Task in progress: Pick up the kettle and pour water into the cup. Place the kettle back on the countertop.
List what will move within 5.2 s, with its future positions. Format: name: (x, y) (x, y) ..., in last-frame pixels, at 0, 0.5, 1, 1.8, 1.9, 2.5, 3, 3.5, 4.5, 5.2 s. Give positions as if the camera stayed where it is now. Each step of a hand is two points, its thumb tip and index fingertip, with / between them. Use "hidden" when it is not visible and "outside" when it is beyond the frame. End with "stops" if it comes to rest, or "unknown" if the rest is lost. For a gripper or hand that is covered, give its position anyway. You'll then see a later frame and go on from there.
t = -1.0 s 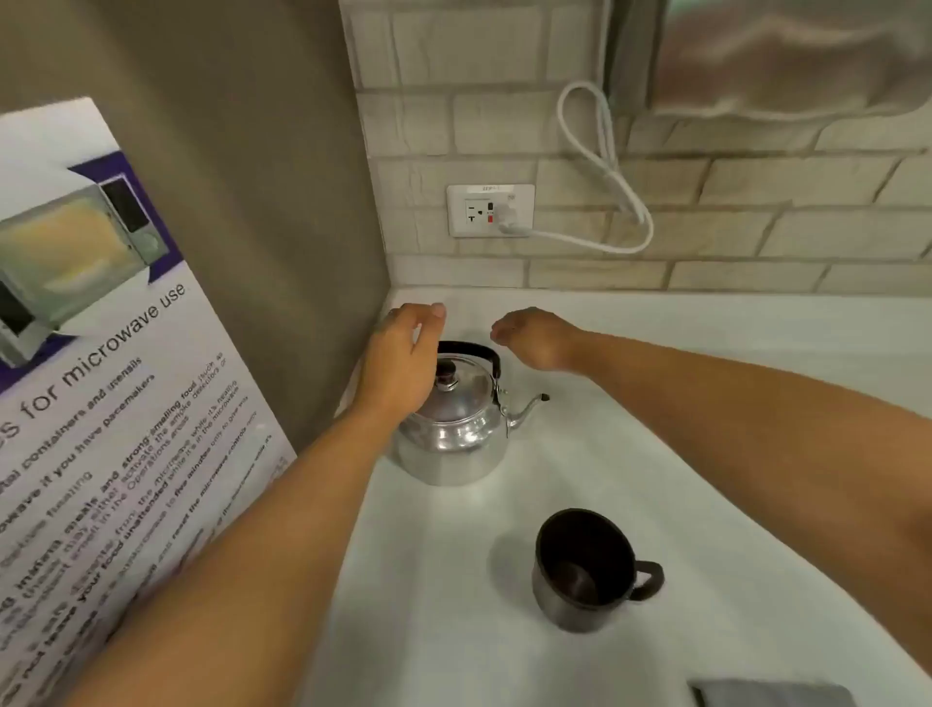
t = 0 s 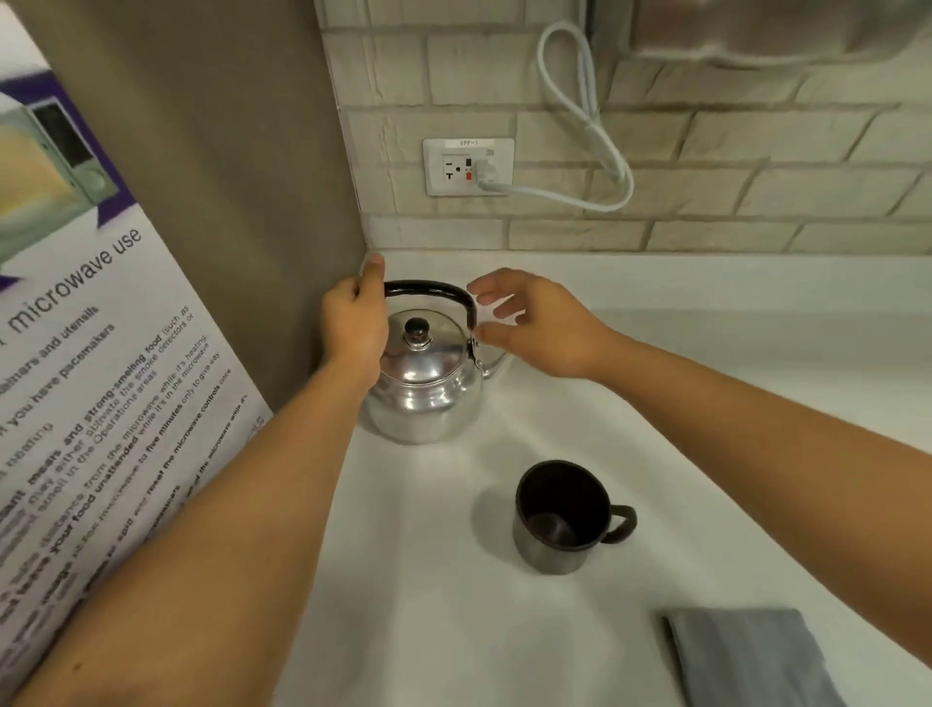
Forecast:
silver kettle with black handle: (422, 379) (423, 456) (427, 554) (449, 524) (450, 522) (466, 512) (477, 509) (428, 524) (429, 425) (433, 379)
left hand: (375, 252)/(385, 297) (355, 242)/(337, 318) (384, 306)/(363, 383) (481, 316)/(469, 362) (484, 315)/(472, 360) (519, 302)/(509, 347) (550, 295)/(536, 336) (443, 314)/(421, 360) (381, 275)/(375, 301) (396, 274)/(392, 296)
right hand: (473, 327)/(469, 288) (625, 466)/(612, 502) (634, 492)/(632, 530) (635, 492)/(637, 531) (635, 491)/(636, 531) (635, 488)/(634, 529) (634, 490)/(633, 528) (635, 487)/(635, 527) (577, 347)/(568, 362) (467, 289)/(467, 291)

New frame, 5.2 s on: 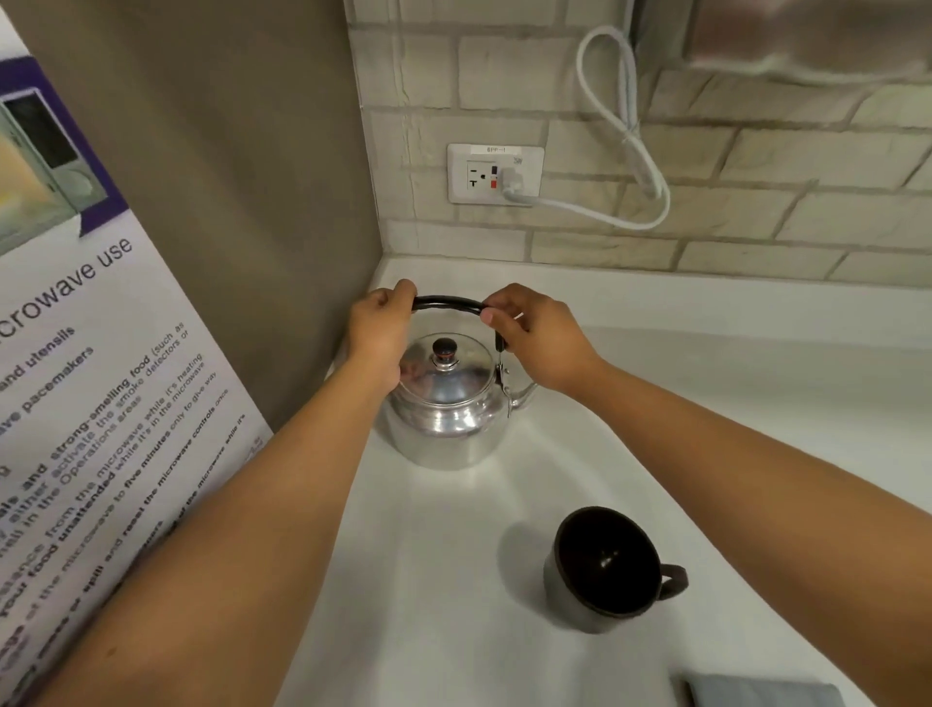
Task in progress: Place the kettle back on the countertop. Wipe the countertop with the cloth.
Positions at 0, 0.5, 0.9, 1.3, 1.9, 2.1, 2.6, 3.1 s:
gray folded cloth: (765, 692) (765, 692) (765, 692) (765, 692) (727, 700) (677, 568) outside (469, 532)
left hand: (412, 286)/(406, 309) (408, 302)/(410, 298) (398, 318)/(410, 329) (446, 292)/(419, 272) (499, 678)/(459, 590) (499, 680)/(460, 588) (408, 677)/(410, 609) (384, 689)/(387, 608)
right hand: (487, 307)/(486, 307) (495, 306)/(486, 314) (496, 323)/(489, 325) (556, 332)/(545, 315) outside/(751, 674) (690, 616)/(684, 547) outside (425, 580)/(458, 518)

